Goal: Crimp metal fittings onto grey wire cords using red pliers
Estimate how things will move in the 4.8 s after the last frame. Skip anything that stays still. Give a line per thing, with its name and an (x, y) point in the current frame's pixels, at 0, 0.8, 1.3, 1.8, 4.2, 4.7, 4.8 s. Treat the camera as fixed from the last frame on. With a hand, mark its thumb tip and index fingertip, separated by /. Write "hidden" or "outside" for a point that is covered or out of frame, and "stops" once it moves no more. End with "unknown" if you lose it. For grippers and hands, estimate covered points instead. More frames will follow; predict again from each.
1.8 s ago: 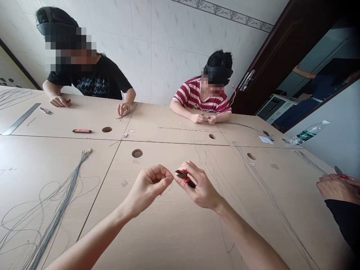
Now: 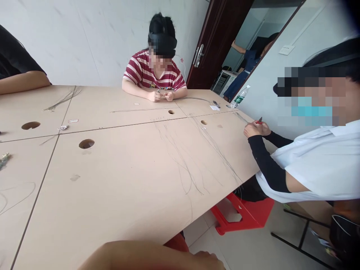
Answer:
red and black pliers: hidden hidden hidden (238, 224) hidden (146, 127) (143, 127)
left hand: outside (184, 262)/(195, 268) (197, 231)/(194, 222) (171, 200)/(178, 201) (152, 173)/(151, 161) outside outside

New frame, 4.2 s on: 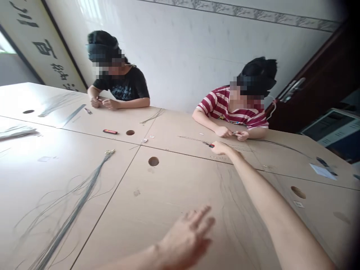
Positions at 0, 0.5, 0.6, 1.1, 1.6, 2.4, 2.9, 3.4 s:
red and black pliers: hidden (212, 164) (208, 164) (140, 160) (113, 160) (125, 154) (118, 151) (120, 149)
left hand: (209, 242)/(212, 220) (97, 161)/(91, 164) (105, 159)/(97, 163) (109, 152)/(97, 150) stops

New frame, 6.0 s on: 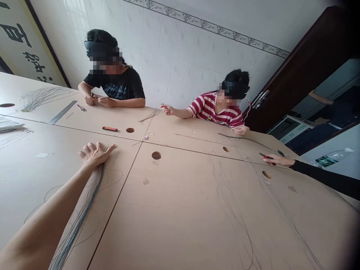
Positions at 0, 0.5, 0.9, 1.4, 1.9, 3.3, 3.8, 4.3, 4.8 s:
red and black pliers: hidden hidden hidden (201, 120) (190, 129) (204, 143) stops
grey wire cord: hidden hidden hidden (189, 183) (176, 185) (178, 182) stops
left hand: (115, 145)/(100, 146) (111, 134)/(98, 132) (194, 195)/(191, 183) (187, 135)/(189, 130) (179, 140)/(177, 149) (186, 144)/(184, 152) (187, 146)/(186, 153) stops

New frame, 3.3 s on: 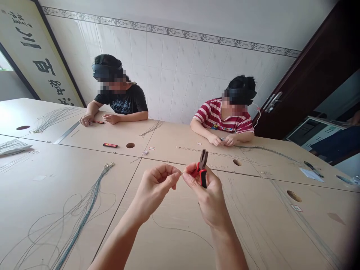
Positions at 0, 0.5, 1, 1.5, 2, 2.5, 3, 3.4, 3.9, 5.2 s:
right hand: (185, 172)/(187, 172) (185, 173)/(187, 173) (186, 175)/(188, 175) (187, 176)/(188, 174) (186, 176)/(188, 174) (187, 175)/(188, 175) (187, 175)/(188, 175) (186, 175)/(188, 175) (186, 175)/(187, 176) (189, 171)/(188, 180)

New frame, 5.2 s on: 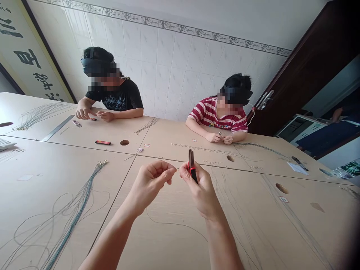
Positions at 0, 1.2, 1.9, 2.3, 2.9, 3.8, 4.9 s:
red and black pliers: (192, 167) (221, 167) (205, 172) (201, 172) (199, 173) stops
grey wire cord: (162, 223) (186, 213) (178, 216) (176, 216) stops
right hand: (182, 167)/(182, 176) (208, 163)/(208, 171) (193, 170)/(193, 178) (190, 171)/(191, 179) (188, 172)/(188, 177) stops

